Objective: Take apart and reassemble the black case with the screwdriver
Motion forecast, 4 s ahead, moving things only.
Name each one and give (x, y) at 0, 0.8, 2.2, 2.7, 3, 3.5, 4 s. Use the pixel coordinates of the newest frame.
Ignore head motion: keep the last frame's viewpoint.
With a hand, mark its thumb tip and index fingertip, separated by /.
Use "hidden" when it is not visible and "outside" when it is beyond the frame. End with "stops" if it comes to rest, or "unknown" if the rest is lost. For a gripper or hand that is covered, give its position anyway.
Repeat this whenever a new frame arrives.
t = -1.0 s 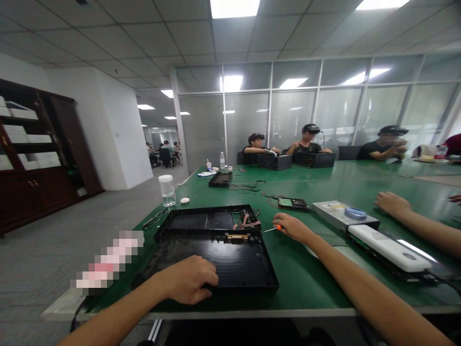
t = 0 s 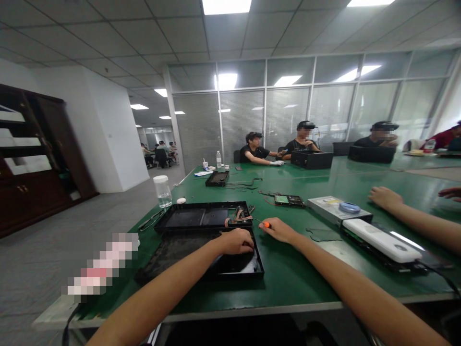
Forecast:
orange-handled screwdriver: (266, 225) (267, 221) (268, 222) (253, 220) (249, 220) (265, 221) (269, 198)
left hand: (252, 252)/(254, 252) (247, 233)/(249, 234) (247, 237)/(250, 235) (247, 236)/(248, 237) (246, 236)/(248, 236) (246, 236)/(250, 236) (247, 245)/(250, 247)
right hand: (261, 226)/(264, 232) (262, 223)/(267, 230) (272, 214)/(275, 220) (250, 210)/(258, 211) (245, 211)/(254, 210) (271, 205)/(273, 214) (281, 200)/(279, 205)

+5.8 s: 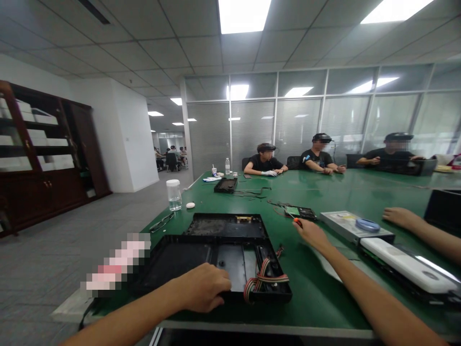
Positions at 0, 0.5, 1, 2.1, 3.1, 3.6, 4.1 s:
orange-handled screwdriver: (295, 220) (276, 234) (277, 224) (270, 235) (277, 217) (275, 233) (266, 229)
left hand: (222, 306)/(224, 297) (229, 240)/(230, 236) (233, 242)/(238, 242) (248, 241)/(249, 241) (252, 248)/(255, 246) stops
right hand: (292, 224)/(292, 225) (282, 240)/(282, 240) (277, 230)/(279, 233) (269, 242)/(277, 252) (289, 219)/(284, 217) (282, 222)/(283, 227) (267, 224)/(267, 220)

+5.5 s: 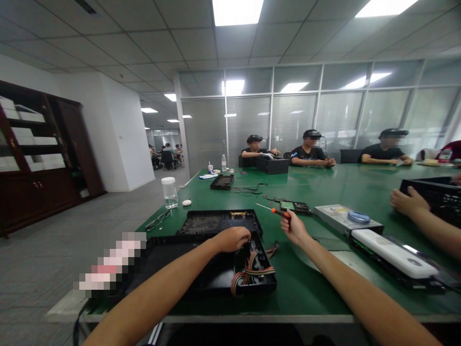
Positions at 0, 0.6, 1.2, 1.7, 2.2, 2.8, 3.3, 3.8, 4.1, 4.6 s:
black case half with small gold circuit board: (220, 222) (220, 222) (221, 224) (220, 212) (209, 264) stops
black case half with rainbow ribbon cable: (205, 264) (205, 264) (209, 274) (209, 242) (204, 223) stops
orange-handled screwdriver: (274, 210) (284, 214) (292, 319) (256, 252) (271, 239) (269, 231) (271, 227) (269, 224) (272, 211) (271, 224)
left hand: (247, 242)/(250, 242) (233, 248)/(226, 245) (217, 238)/(219, 236) (219, 230)/(221, 226) (200, 296)/(200, 295) (247, 248)/(252, 244) (253, 245)/(254, 246) (255, 246)/(255, 247) (252, 247)/(255, 249) (251, 245)/(257, 236)
right hand: (286, 211)/(286, 218) (272, 215)/(274, 223) (286, 306)/(282, 307) (262, 250)/(257, 246) (274, 235)/(265, 230) (261, 232)/(260, 236) (263, 229)/(264, 234) (268, 229)/(267, 226) (280, 220)/(278, 214) (278, 214)/(278, 216)

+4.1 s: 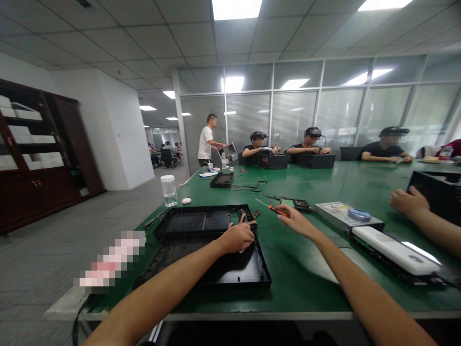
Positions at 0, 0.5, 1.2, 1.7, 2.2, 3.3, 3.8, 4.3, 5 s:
black case half with small gold circuit board: (211, 263) (211, 263) (211, 263) (211, 263) (211, 263) (205, 267) (207, 250) (218, 217) (218, 217)
black case half with rainbow ribbon cable: (204, 220) (204, 220) (204, 220) (204, 220) (204, 220) (204, 221) (202, 213) (212, 245) (210, 257)
orange-handled screwdriver: (272, 208) (271, 221) (261, 222) (256, 219) (277, 221) (273, 306) (263, 266) (271, 214) (270, 223)
left hand: (252, 244)/(255, 247) (251, 242)/(257, 234) (251, 242)/(256, 236) (251, 242)/(256, 236) (252, 241)/(259, 231) (217, 235)/(215, 234) (220, 227)/(222, 221) (219, 282)/(221, 277) (229, 238)/(226, 230)
right hand: (280, 217)/(278, 211) (278, 211)/(278, 213) (260, 213)/(267, 214) (251, 211)/(259, 210) (284, 207)/(283, 214) (286, 310)/(268, 293) (267, 269)/(267, 269) (274, 229)/(268, 219) (267, 228)/(272, 234)

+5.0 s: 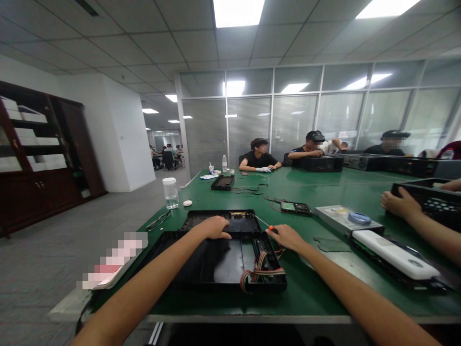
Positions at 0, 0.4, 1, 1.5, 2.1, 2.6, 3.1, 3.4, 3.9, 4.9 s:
orange-handled screwdriver: (270, 227) (277, 222) (265, 228) (271, 222) (272, 213) (273, 222) (267, 225) (260, 227) (257, 221) (280, 211)
left hand: (231, 241)/(228, 233) (226, 237)/(236, 231) (236, 232)/(236, 232) (251, 238)/(255, 239) (252, 238)/(255, 240) (251, 242)/(254, 240) (252, 242)/(254, 241) (251, 243)/(253, 241) (250, 242)/(251, 243) (224, 251)/(223, 250)
right hand: (267, 231)/(272, 237) (275, 225)/(278, 227) (262, 232)/(269, 242) (267, 225)/(270, 233) (277, 224)/(275, 217) (282, 210)/(281, 212) (276, 216)/(275, 215) (264, 219)/(265, 214) (256, 214)/(261, 212) (276, 210)/(280, 220)

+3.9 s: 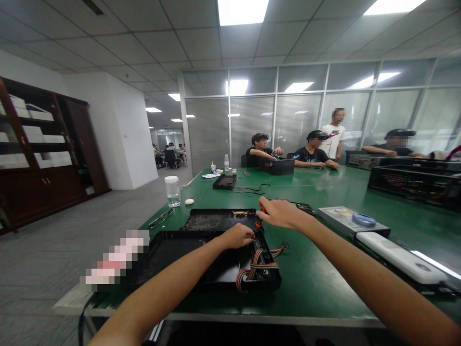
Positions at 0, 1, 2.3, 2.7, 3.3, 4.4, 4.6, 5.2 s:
black case half with small gold circuit board: (223, 220) (223, 220) (219, 235) (215, 255) stops
black case half with rainbow ribbon cable: (209, 259) (209, 259) (213, 209) (211, 219) stops
orange-handled screwdriver: (259, 220) (284, 210) hidden (279, 235) (278, 229) (278, 226) stops
left hand: (252, 241)/(253, 242) (226, 249)/(225, 248) (217, 260)/(217, 258) (214, 286)/(213, 281) (258, 248)/(257, 247) (252, 248)/(254, 250) (251, 248)/(251, 249) (255, 240)/(253, 239)
right hand: (259, 212)/(264, 211) (280, 210)/(283, 219) (259, 240)/(252, 235) (284, 232)/(277, 232) (281, 232)/(275, 232) (278, 230)/(274, 230) stops

